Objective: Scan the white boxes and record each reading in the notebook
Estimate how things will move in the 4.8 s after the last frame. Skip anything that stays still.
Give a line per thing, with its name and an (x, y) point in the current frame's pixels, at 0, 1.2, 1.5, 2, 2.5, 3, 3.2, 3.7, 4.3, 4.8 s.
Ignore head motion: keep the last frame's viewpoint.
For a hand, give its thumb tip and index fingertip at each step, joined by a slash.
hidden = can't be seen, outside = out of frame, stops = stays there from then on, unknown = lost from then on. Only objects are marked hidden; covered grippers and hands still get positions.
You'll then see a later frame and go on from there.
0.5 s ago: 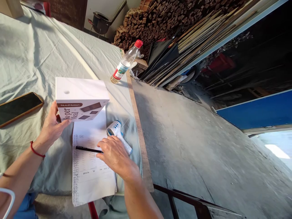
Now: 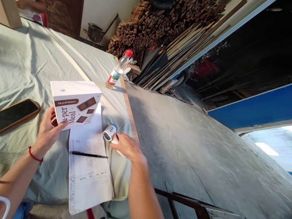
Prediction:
white Super Meal box: (75, 104) (78, 106) (78, 106) (78, 103) (82, 109) stops
white and blue infrared thermometer: (112, 137) (88, 140) (87, 135) (111, 135) (113, 139) stops
black pen: (89, 155) (89, 155) (89, 155) (89, 155) (89, 157) (102, 151) (100, 154) (95, 152) stops
left hand: (71, 119)/(62, 108) (69, 121)/(71, 116) (69, 121)/(71, 114) (71, 122)/(63, 106) (66, 127)/(58, 122) (72, 146)/(75, 149) stops
right hand: (114, 143)/(114, 142) (83, 141)/(85, 142) (84, 147)/(88, 135) (113, 141)/(113, 135) (101, 158)/(100, 164) (88, 145)/(87, 144) (84, 147)/(86, 147) (81, 146)/(82, 149) (82, 146)/(83, 148) (83, 146)/(83, 149)

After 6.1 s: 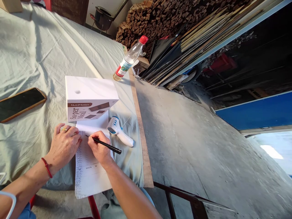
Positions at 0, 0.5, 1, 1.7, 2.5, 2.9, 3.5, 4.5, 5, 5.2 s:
white Super Meal box: (90, 99) (90, 99) (89, 98) (84, 94) (85, 96) (85, 96) (88, 97) (92, 100) stops
white and blue infrared thermometer: (119, 131) (119, 131) (117, 128) (107, 127) (97, 129) (101, 131) (117, 128) (117, 131) stops
black pen: (104, 144) (88, 156) (85, 154) (85, 154) (85, 154) (85, 154) (85, 154) (103, 144) stops
left hand: (78, 136)/(78, 141) (65, 128)/(63, 126) (76, 116)/(72, 102) (77, 112)/(76, 108) (76, 114)/(75, 106) (78, 114)/(72, 100) (76, 117)/(71, 100) (78, 137)/(79, 139) stops
right hand: (91, 137)/(91, 139) (105, 145)/(98, 149) (115, 137)/(115, 127) (101, 132)/(97, 132) (90, 131)/(92, 133) (93, 137)/(95, 130) (113, 137)/(112, 128) (88, 140)/(90, 141) stops

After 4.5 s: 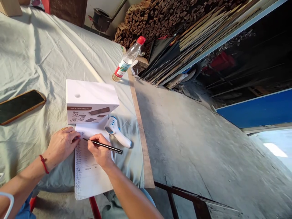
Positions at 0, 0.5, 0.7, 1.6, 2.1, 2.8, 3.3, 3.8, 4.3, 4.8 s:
white Super Meal box: (91, 102) (91, 102) (91, 102) (91, 102) (91, 102) (91, 102) (91, 102) (88, 102) (85, 96) (85, 96)
white and blue infrared thermometer: (117, 131) (117, 131) (117, 131) (117, 131) (117, 131) (117, 131) (117, 131) (116, 129) (124, 124) (103, 125)
black pen: (103, 145) (101, 145) (101, 146) (103, 146) (103, 145) (105, 146) (87, 157) (85, 155) stops
left hand: (78, 138)/(79, 141) (78, 138)/(79, 141) (78, 138)/(79, 141) (77, 138)/(78, 141) (77, 138)/(77, 141) (77, 138)/(78, 142) (70, 134)/(68, 137) (74, 122)/(70, 105) (76, 110)/(75, 104) (74, 110)/(76, 106)
right hand: (88, 141)/(89, 142) (88, 140)/(88, 142) (88, 141)/(89, 143) (90, 140)/(91, 142) (90, 139)/(91, 142) (92, 140)/(93, 143) (103, 154)/(98, 159) (114, 140)/(114, 129) (117, 135)/(114, 130) (95, 131)/(94, 131)

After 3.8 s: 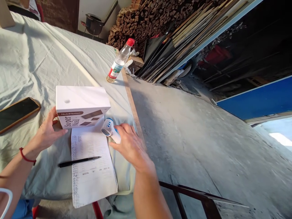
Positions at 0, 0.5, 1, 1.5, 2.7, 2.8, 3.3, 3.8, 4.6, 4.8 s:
white Super Meal box: (82, 107) (78, 101) (78, 101) (79, 101) (79, 101) (79, 100) (80, 101) (78, 99) (81, 107) (81, 107)
white and blue infrared thermometer: (112, 131) (116, 127) (93, 129) (94, 132) (106, 134) (105, 134) (110, 134) (114, 128) (111, 136) (111, 136)
black pen: (79, 161) (79, 161) (79, 161) (79, 161) (79, 161) (79, 161) (79, 161) (79, 161) (84, 159) (111, 147)
left hand: (69, 128)/(64, 110) (68, 116)/(69, 109) (67, 116)/(71, 111) (67, 117)/(70, 110) (68, 116)/(69, 108) (68, 116)/(69, 108) (70, 118)/(69, 106) (69, 118)/(63, 105) (69, 140)/(66, 143) (73, 143)/(75, 143)
right hand: (111, 142)/(110, 132) (111, 138)/(109, 133) (88, 136)/(89, 135) (87, 137)/(86, 137) (97, 140)/(92, 139) (96, 140)/(92, 139) (96, 143)/(96, 140) (113, 137)/(113, 128) (95, 161)/(94, 164) (94, 148)/(93, 147)

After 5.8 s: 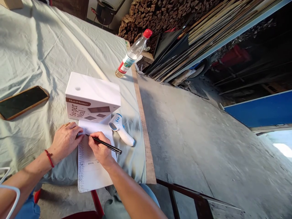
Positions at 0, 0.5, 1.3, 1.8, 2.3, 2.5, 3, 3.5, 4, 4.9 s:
white Super Meal box: (93, 97) (93, 97) (93, 97) (93, 97) (93, 97) (93, 97) (94, 97) (90, 92) stops
white and blue infrared thermometer: (121, 129) (121, 129) (121, 129) (121, 129) (121, 129) (121, 129) (119, 125) (119, 121) (104, 124) (107, 126)
black pen: (104, 143) (105, 143) (106, 144) (108, 144) (102, 148) (88, 147) stops
left hand: (80, 134)/(81, 134) (81, 134)/(81, 134) (81, 134)/(81, 134) (81, 134)/(81, 134) (72, 128)/(71, 130) (69, 120)/(65, 109) (81, 115)/(78, 98) (78, 106)/(78, 103) (76, 109)/(79, 104) (76, 110)/(77, 103)
right hand: (90, 137)/(90, 138) (91, 136)/(91, 138) (92, 137)/(92, 138) (94, 136)/(94, 138) (105, 142)/(99, 143) (103, 148)/(100, 153) (119, 133)/(120, 129) (107, 127)/(102, 128) (95, 128)/(95, 131) (95, 133)/(96, 127)

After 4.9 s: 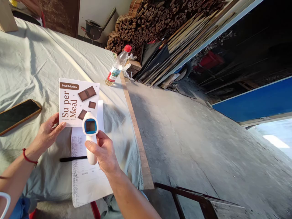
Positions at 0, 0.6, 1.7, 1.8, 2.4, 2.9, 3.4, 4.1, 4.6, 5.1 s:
white Super Meal box: (79, 103) (81, 108) (85, 109) stops
white and blue infrared thermometer: (91, 136) (112, 133) (114, 135) stops
black pen: (78, 158) (78, 158) (98, 150) (98, 152) (97, 155) (97, 154) (99, 155) (99, 154) (101, 155) (78, 160)
left hand: (67, 122)/(70, 114) (71, 131)/(66, 113) (74, 147)/(76, 148) (74, 147)/(76, 148) (75, 147)/(75, 148) (75, 147)/(76, 148) (74, 147)/(76, 148) (74, 147)/(76, 147) (74, 148)/(76, 148) (67, 134)/(63, 116)
right hand: (85, 142)/(87, 136) (116, 141)/(111, 130) (85, 149)/(85, 148) (83, 150)/(84, 149) (84, 150)/(85, 151) (85, 149)/(85, 151) (86, 148)/(86, 150) (87, 148)/(87, 151) (91, 149)/(90, 150) (98, 152)/(95, 150)

